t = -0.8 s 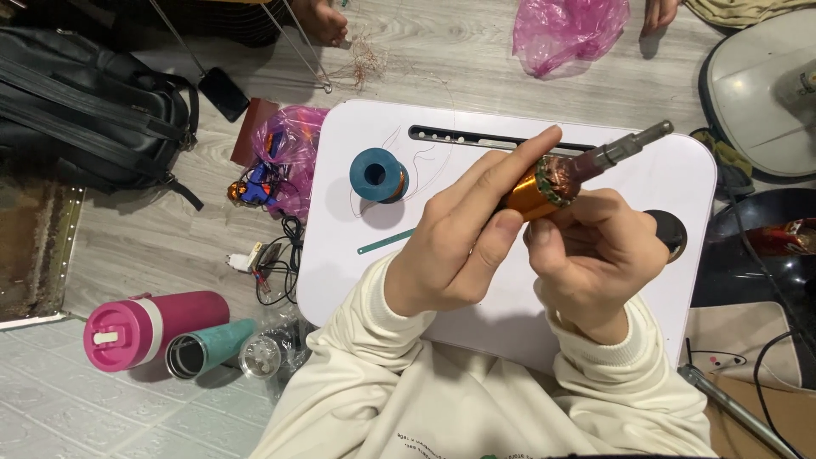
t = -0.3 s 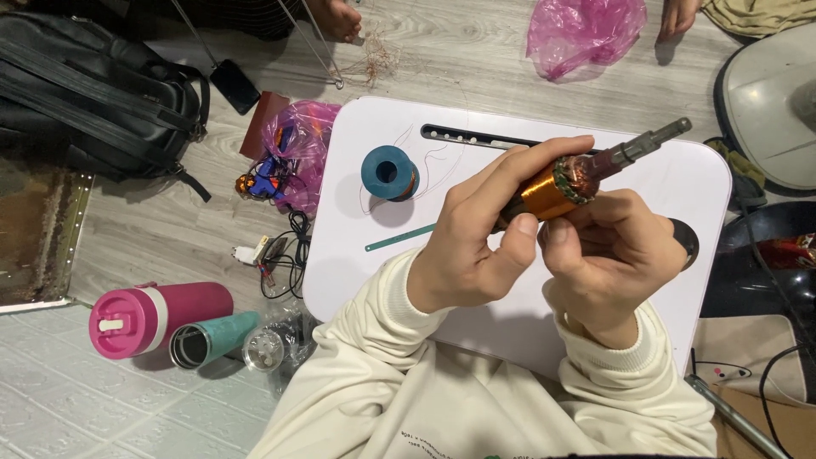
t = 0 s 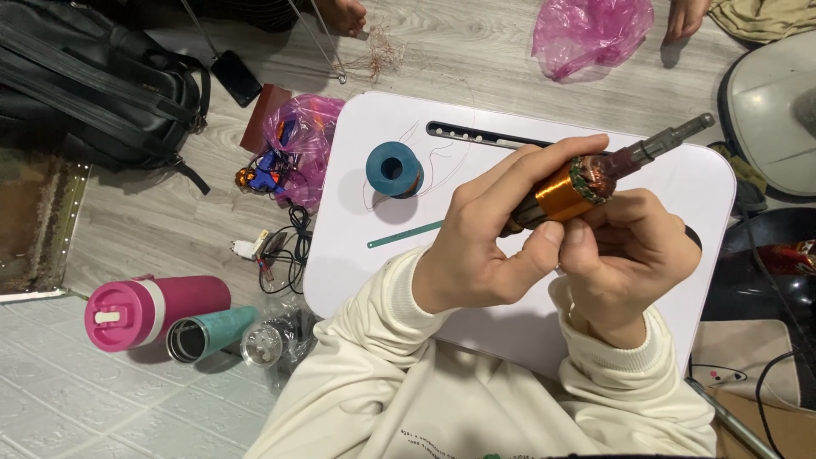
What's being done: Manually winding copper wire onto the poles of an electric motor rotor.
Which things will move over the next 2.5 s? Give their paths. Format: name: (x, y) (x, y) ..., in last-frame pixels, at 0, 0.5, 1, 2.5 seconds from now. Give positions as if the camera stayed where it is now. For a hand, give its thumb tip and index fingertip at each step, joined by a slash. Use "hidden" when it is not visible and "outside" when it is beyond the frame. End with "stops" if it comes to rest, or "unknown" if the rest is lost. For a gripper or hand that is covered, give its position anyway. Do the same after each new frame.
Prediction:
right hand: (573, 227)/(592, 227) (574, 228)/(591, 227) (578, 231)/(593, 220) (560, 233)/(578, 236)

